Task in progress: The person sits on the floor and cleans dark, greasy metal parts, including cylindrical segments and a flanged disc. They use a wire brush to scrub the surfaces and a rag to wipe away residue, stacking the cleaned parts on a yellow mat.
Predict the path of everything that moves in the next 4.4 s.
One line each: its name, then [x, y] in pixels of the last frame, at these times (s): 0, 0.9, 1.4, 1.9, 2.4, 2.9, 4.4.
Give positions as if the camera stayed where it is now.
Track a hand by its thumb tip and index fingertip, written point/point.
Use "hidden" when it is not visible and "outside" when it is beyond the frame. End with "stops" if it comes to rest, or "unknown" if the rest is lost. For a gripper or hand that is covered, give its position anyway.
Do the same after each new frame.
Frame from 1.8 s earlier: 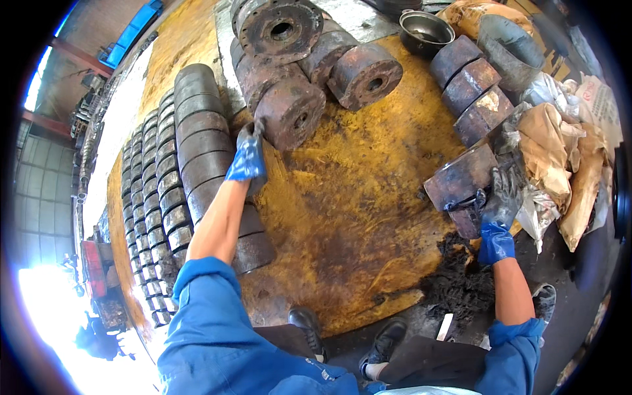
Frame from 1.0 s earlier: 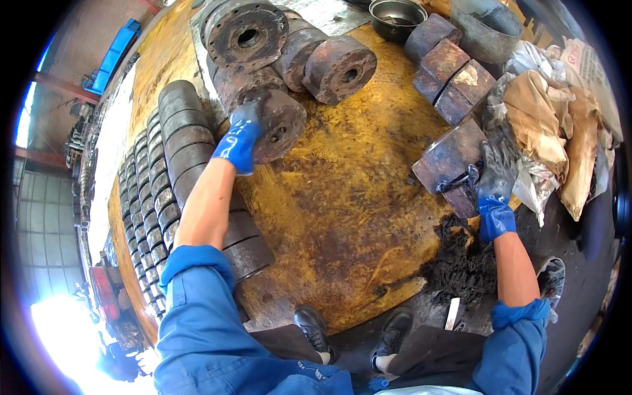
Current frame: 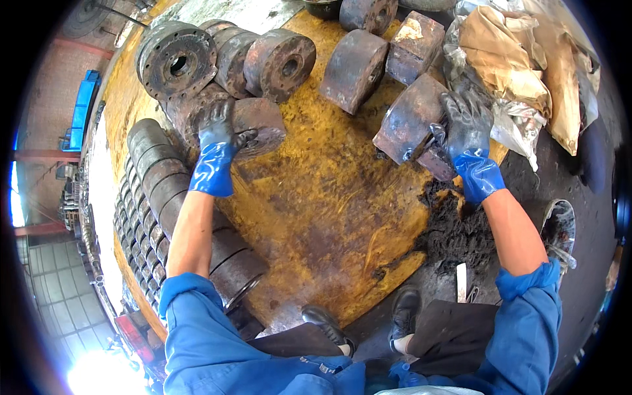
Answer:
rusty metal cylinder with center hole: [254, 126] [236, 142] [238, 143] [300, 98] [376, 64] [376, 63] [362, 69]
rusty metal cylinder with center hole: [354, 70] [366, 44] [389, 13] stops
left hand: [250, 132]/[230, 99] [369, 45]/[354, 29] [209, 122]/[206, 118] [252, 90]/[246, 81] [348, 26]/[335, 19] [352, 37]/[345, 27] [388, 47]/[355, 30]
right hand: [437, 123]/[446, 95] [435, 123]/[444, 94] [436, 120]/[447, 94] [438, 120]/[446, 92] [435, 120]/[446, 94] [436, 119]/[447, 92] [456, 105]/[456, 87]

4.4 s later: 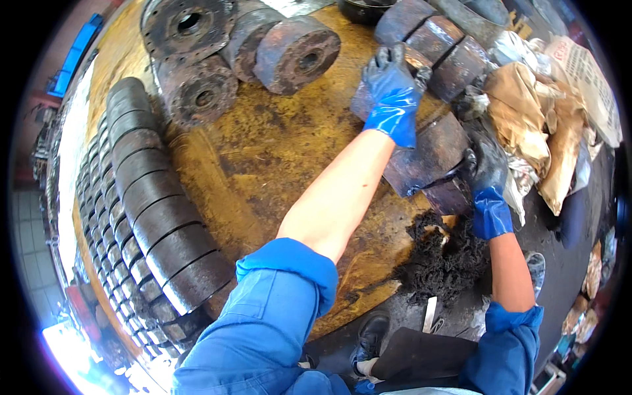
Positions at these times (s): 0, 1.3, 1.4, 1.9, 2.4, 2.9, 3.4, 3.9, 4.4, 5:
dark flanged disc with bolt holes: [188, 22] [188, 22] [200, 19] [187, 24] [190, 19] [196, 25] [212, 15] [202, 58] [222, 163] [250, 218]
left hand: [425, 73]/[397, 45] [185, 9]/[164, 3] [177, 14]/[156, 5] outside [180, 6]/outside outside outside [223, 77]/[218, 46] [193, 160]/[172, 144] [231, 171]/[228, 175]

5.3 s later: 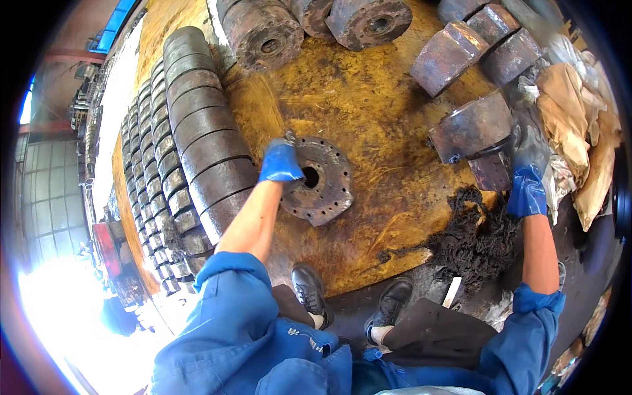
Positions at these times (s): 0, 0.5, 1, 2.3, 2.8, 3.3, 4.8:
dark flanged disc with bolt holes: [311, 180] [360, 213] stops
thin metal hook tool: hidden hidden hidden [452, 311] [452, 311] [529, 331] [340, 222]
left hand: [297, 156]/[288, 139] [318, 182]/[325, 190] [327, 188]/[327, 182] [184, 269]/[184, 268] [183, 318]/[188, 320] [173, 362]/[162, 333] [167, 218]/[195, 197]
right hand: [518, 125]/[523, 115] [473, 155]/[483, 135] [381, 215]/[406, 208] [402, 359]/[396, 360] [425, 329]/[443, 310] [508, 325]/[519, 309] [360, 245]/[365, 226]

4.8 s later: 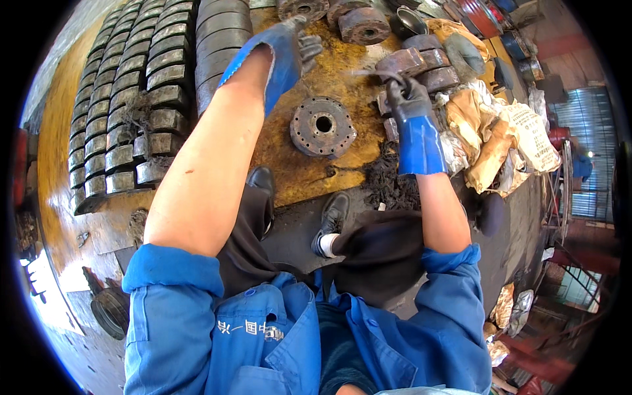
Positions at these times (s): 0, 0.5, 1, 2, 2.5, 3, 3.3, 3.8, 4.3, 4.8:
dark flanged disc with bolt holes: [323, 126] [323, 126] [323, 126] [323, 126] [327, 128] [334, 129] [360, 132] [388, 138] [399, 144] [406, 149]
thin metal hook tool: [380, 74] [334, 102] [331, 100] hidden hidden [320, 120] [367, 124] [402, 166] [418, 189] [396, 176]
left hand: [304, 23]/[311, 31] outside [273, 5]/[291, 3] [272, 76]/[276, 87] [281, 116]/[293, 123] [295, 114]/[307, 120] [337, 112]/[337, 114] [391, 146]/[381, 124] [399, 147]/[396, 124] [398, 152]/[398, 131]
right hand: [390, 82]/[387, 81] [334, 107]/[342, 105] [326, 104]/[333, 100] [294, 122]/[296, 119] [301, 113]/[298, 115] [319, 117]/[315, 118] [369, 131]/[365, 126] [399, 174]/[392, 171] [417, 193]/[410, 191] [397, 184]/[395, 182]

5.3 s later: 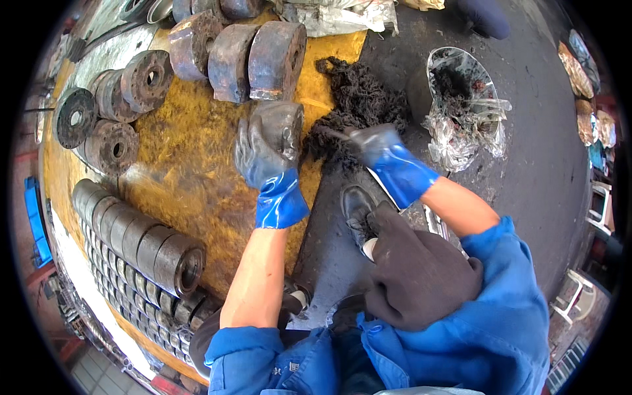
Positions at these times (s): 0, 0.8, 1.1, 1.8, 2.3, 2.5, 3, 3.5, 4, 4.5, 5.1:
dark flanged disc with bolt holes: [275, 135] [278, 132] [275, 133] [275, 137] [275, 143] [278, 141] [298, 116] [326, 68] [325, 55] [333, 44] [350, 20]
thin metal hook tool: [341, 135] [348, 104] [379, 86] [371, 110] [373, 113] [373, 112] [374, 113] [371, 118] [374, 118] [369, 129] [371, 129]
left hand: [289, 132]/[254, 118] [291, 129]/[259, 117] [288, 131]/[257, 120] [291, 161]/[259, 141] [285, 178]/[267, 155] [282, 179]/[267, 152] [306, 136]/[300, 105] [340, 75]/[333, 58] [350, 39]/[343, 31] [351, 44]/[343, 24] [353, 54]/[352, 29]
right hand: [352, 139]/[355, 144] [361, 108]/[363, 106] [388, 96]/[388, 92] [381, 121]/[383, 119] [382, 121]/[384, 121] [382, 122]/[385, 121] [381, 124]/[383, 123] [379, 126]/[378, 121] [376, 127]/[377, 121] [379, 135]/[378, 127] [378, 131]/[379, 126]

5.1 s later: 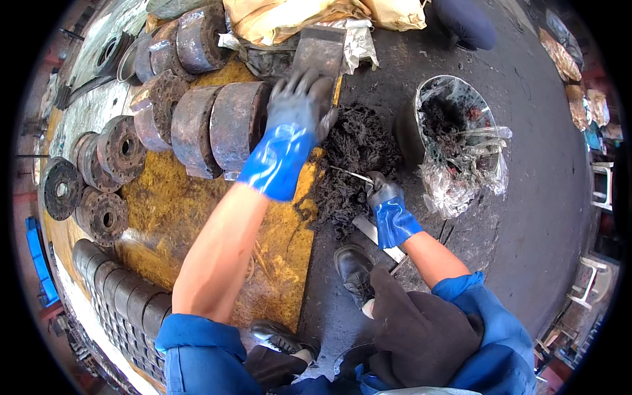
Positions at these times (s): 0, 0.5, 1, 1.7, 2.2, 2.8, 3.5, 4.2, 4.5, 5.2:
thin metal hook tool: [359, 176] [373, 167] [387, 183] [389, 211] stops
left hand: [326, 108]/[320, 76] [211, 255]/[198, 232] [152, 314]/[138, 310] [61, 217]/[49, 223] [53, 180]/[42, 183] [49, 185]/[40, 186] [84, 179]/[71, 176] [80, 162]/[78, 167] [92, 173]/[82, 170] [82, 152]/[78, 160]
right hand: [367, 181]/[368, 175] [388, 184]/[388, 177] [386, 176]/[386, 157] [234, 101]/[230, 84] [229, 110]/[226, 92] [229, 113]/[222, 95] [227, 109]/[221, 94] [226, 113]/[218, 95] [222, 110]/[215, 93] [225, 108]/[222, 92]

